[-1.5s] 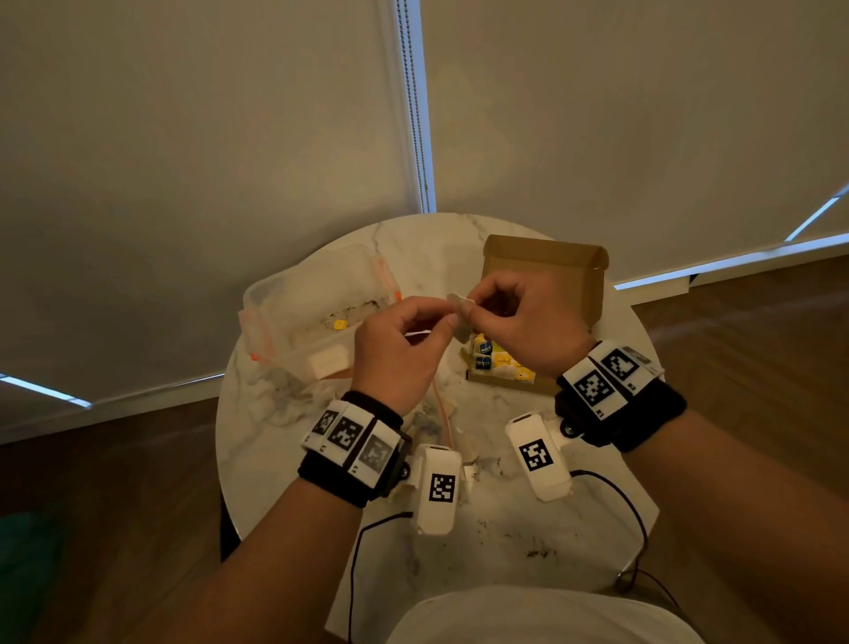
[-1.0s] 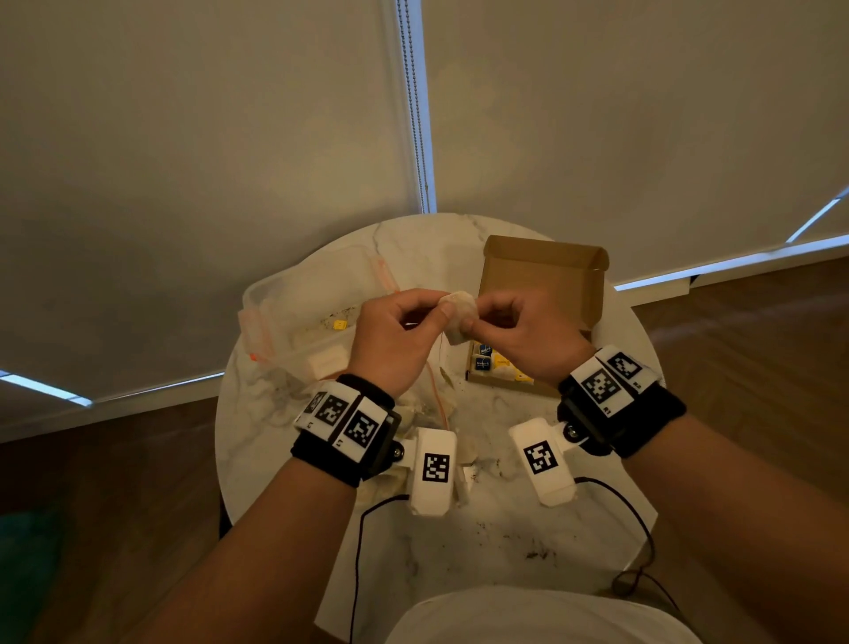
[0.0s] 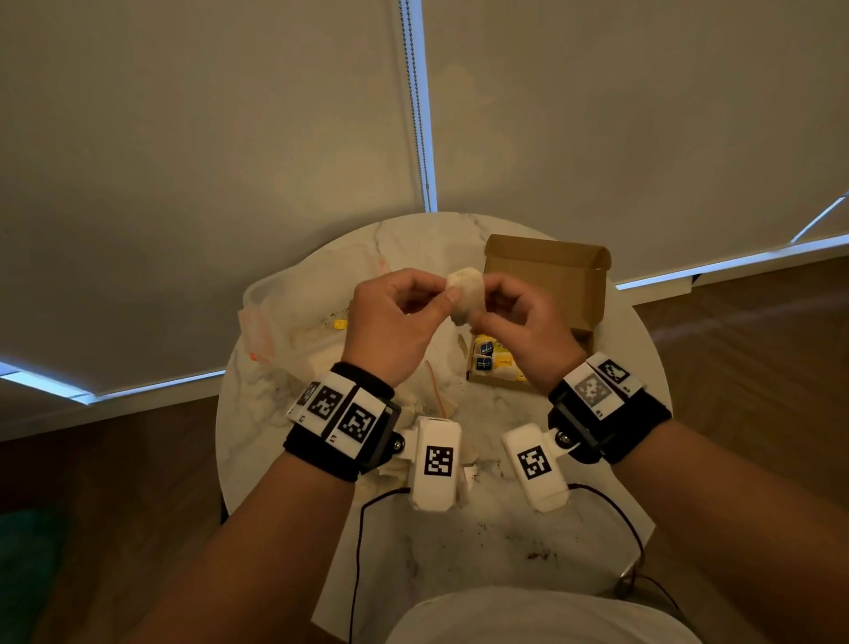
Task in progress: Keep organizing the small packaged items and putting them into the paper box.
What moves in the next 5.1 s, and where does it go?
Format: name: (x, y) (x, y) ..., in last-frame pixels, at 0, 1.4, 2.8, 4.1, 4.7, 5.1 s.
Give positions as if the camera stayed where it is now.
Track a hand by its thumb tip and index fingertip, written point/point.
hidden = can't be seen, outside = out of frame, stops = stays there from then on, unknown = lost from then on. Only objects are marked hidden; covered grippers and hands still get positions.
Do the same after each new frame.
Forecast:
tea bag with green tag: (464, 293) (461, 339) hidden (475, 340) (521, 320) (545, 309)
white tea bag with green tag: hidden hidden (430, 335) hidden (462, 294) (446, 294)
left hand: (457, 293)/(452, 288) (451, 340)/(447, 331) (419, 326)/(419, 326) (472, 359)/(472, 350) (473, 326)/(476, 306) (455, 307)/(454, 294)
right hand: (464, 316)/(462, 293) (456, 297)/(455, 298) (476, 450)/(465, 448) (468, 332)/(476, 318) (464, 301)/(462, 314) (556, 291)/(551, 292)

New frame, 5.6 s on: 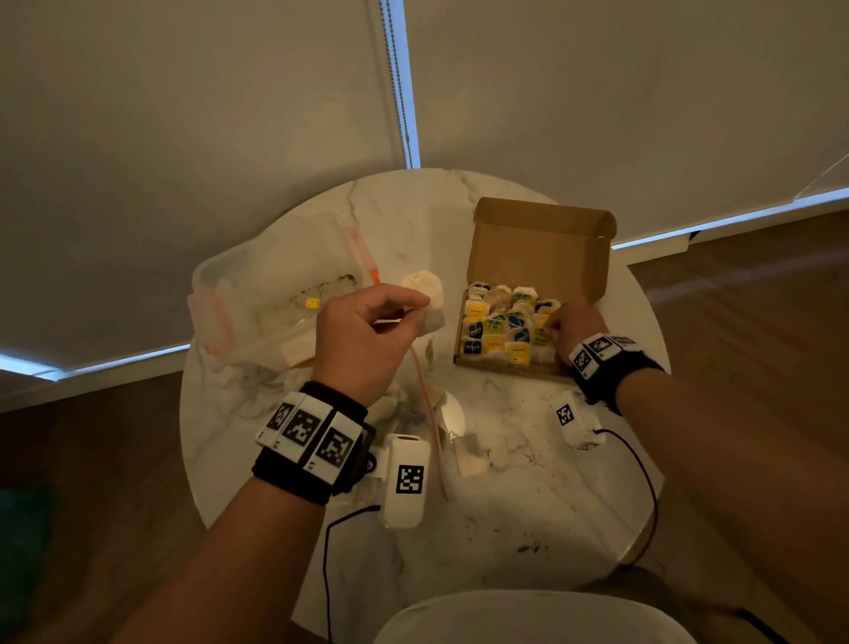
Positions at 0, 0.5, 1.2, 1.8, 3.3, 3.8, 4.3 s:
white tea bag with green tag: (423, 297) (434, 305) (438, 294) (427, 289) (443, 333) (451, 361) (492, 326)
left hand: (423, 311)/(429, 299) (430, 319)/(433, 305) (438, 303)/(437, 302) (413, 291)/(423, 289) (428, 332)/(435, 329) (439, 354)/(445, 354) (460, 334)/(470, 325)
right hand: (554, 329)/(547, 328) (485, 298)/(481, 288) (432, 320)/(440, 314) (432, 311)/(436, 311) (464, 307)/(455, 305) (457, 316)/(447, 309) (507, 312)/(502, 303)

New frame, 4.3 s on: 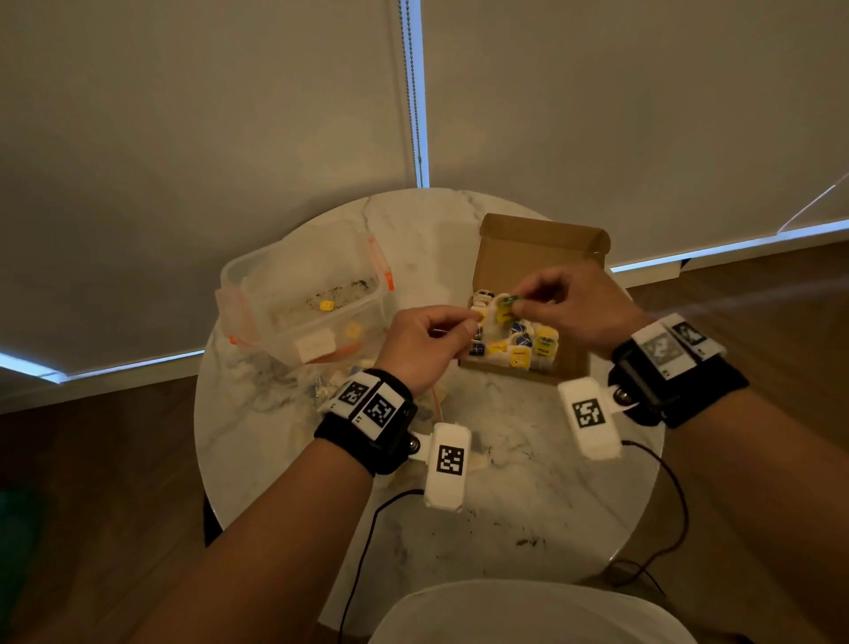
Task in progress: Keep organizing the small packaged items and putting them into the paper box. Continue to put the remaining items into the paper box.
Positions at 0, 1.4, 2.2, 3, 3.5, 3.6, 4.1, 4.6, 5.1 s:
white tea bag with green tag: (499, 319) (543, 353) stops
clear plastic zip bag: (342, 385) (371, 419) (358, 438) (354, 400) (345, 391) stops
bunch of tea bags: hidden hidden hidden hidden (423, 400) (423, 400) (414, 409) (413, 401) (457, 359)
left hand: (470, 325)/(480, 317) (321, 372)/(292, 368) (296, 392)/(294, 402) (444, 435)/(440, 400) (404, 425)/(394, 441) (406, 426)/(394, 443) (403, 417)/(401, 431) (405, 416)/(404, 425) (418, 422)/(417, 410)
right hand: (513, 307)/(509, 299) (421, 357)/(439, 380) (421, 380)/(427, 391) (432, 370)/(432, 386) (474, 437)/(469, 429) (462, 408)/(463, 402) (425, 438)/(405, 377) (424, 414)/(417, 383) (458, 373)/(460, 346)

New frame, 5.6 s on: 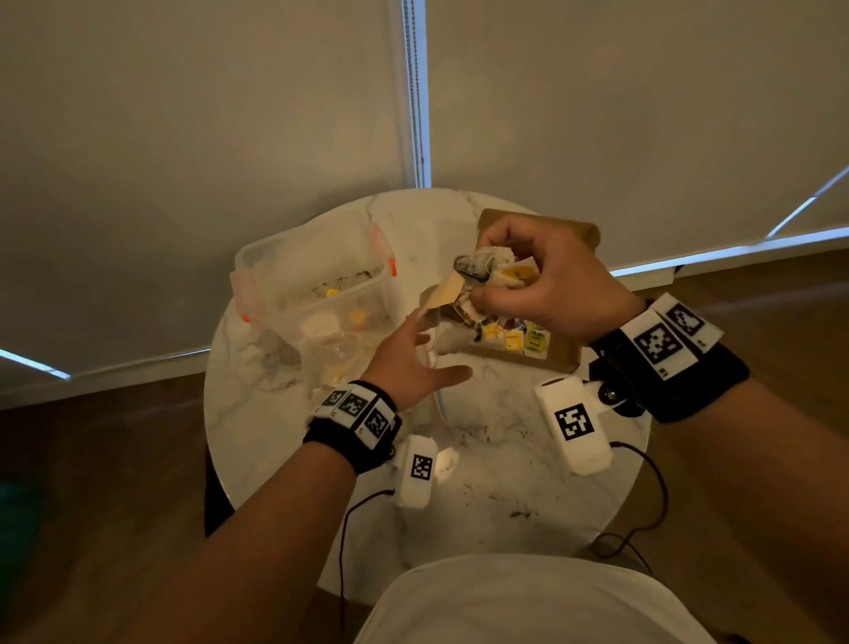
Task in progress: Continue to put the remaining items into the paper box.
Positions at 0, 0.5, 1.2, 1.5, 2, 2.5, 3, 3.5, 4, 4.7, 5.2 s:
bunch of tea bags: (475, 285) (470, 291) (441, 337) (443, 328) (439, 343) (426, 340) (429, 334) (427, 332) (427, 332) (422, 317) (422, 304)
tea bag with yellow tag: hidden hidden hidden hidden hidden (453, 320) (456, 311) (448, 309) (446, 311) (472, 279) (473, 303)
left hand: (471, 365)/(442, 317) (448, 345)/(480, 336) (411, 314)/(457, 325) (397, 312)/(452, 325) (434, 310)/(466, 318) (417, 305)/(438, 309) (429, 303)/(452, 313) (427, 299)/(446, 307) (432, 303)/(449, 311) (435, 310)/(452, 311) (425, 297)/(443, 298)
right hand: (472, 298)/(481, 264) (467, 295)/(476, 256) (445, 349)/(445, 316) (446, 332)/(446, 297) (435, 349)/(424, 312) (453, 332)/(455, 313) (458, 329)/(466, 306) (465, 315)/(459, 301) (457, 321)/(454, 307) (480, 283)/(484, 281) (487, 312)/(479, 306)

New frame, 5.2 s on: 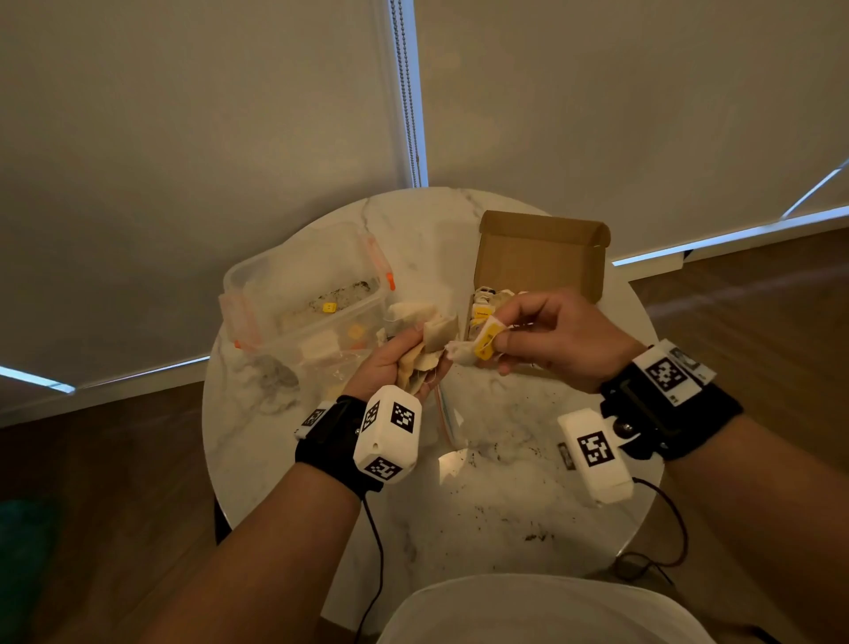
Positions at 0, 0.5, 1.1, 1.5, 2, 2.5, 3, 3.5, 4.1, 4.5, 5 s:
bunch of tea bags: (422, 339) (417, 344) (434, 330) (444, 323) (446, 326) (437, 329) (420, 354) (428, 360) (421, 366) (409, 345) (417, 346)
tea bag with yellow tag: (479, 343) (451, 340) (543, 290) (575, 324) stops
brown tea bag with red-and-white tag: hidden hidden hidden hidden hidden (434, 345) (423, 345) (435, 279) (444, 244) (461, 335) (464, 341)
left hand: (425, 324)/(445, 325) (429, 325)/(449, 330) (453, 318)/(462, 320) (462, 308)/(470, 311) (464, 311)/(469, 315) (446, 307)/(460, 321) (398, 308)/(437, 318) (412, 316)/(444, 327) (422, 319)/(435, 338) (427, 319)/(424, 322) (452, 337)/(444, 340)
right hand: (494, 344)/(485, 338) (464, 334)/(460, 325) (557, 281)/(551, 276) (575, 329)/(585, 320) (585, 310)/(589, 306) (525, 311)/(519, 310) (440, 329)/(424, 328) (453, 260)/(442, 254) (456, 215)/(442, 218) (456, 316)/(462, 321) (460, 328)/(461, 320)

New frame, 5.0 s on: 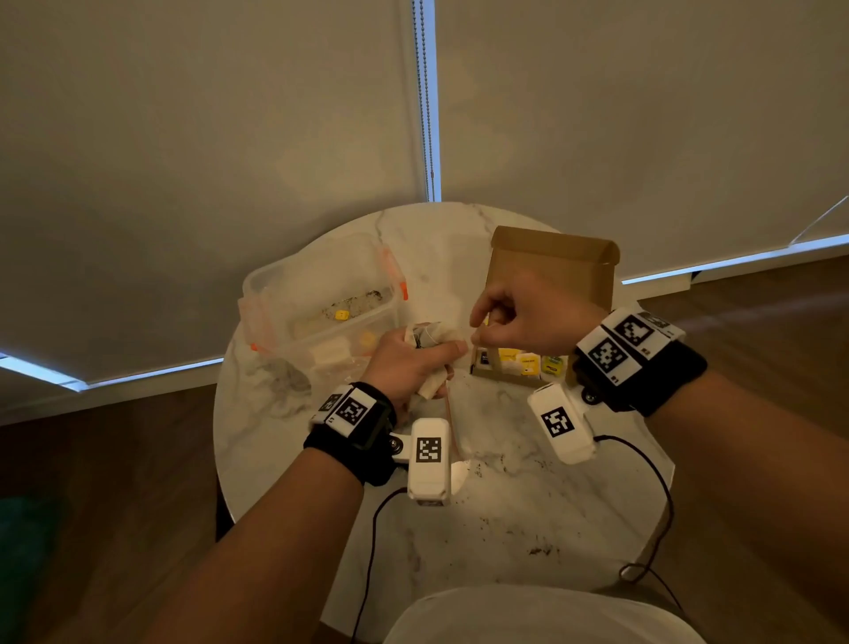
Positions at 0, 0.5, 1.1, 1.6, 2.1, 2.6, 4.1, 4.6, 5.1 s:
bunch of tea bags: (430, 353) (431, 350) (441, 338) (436, 330) (426, 324) (428, 320) (442, 355) (438, 347) (436, 333)
brown tea bag with red-and-white tag: (476, 349) (482, 355) (475, 327) (473, 318) (468, 314) (476, 313) (489, 352) (474, 324) (465, 316)
left hand: (464, 345)/(456, 348) (457, 347)/(461, 324) (472, 340)/(466, 333) (460, 326)/(457, 321) (453, 314)/(452, 322) (458, 314)/(452, 321) (478, 355)/(472, 360) (473, 342)/(477, 337) (460, 318)/(459, 318)
right hand: (473, 337)/(474, 329) (480, 321)/(475, 322) (487, 310)/(474, 309) (477, 321)/(474, 325) (477, 350)/(480, 347) (476, 393)/(465, 394) (500, 356)/(492, 340) (491, 330)/(490, 322) (463, 328)/(469, 339)

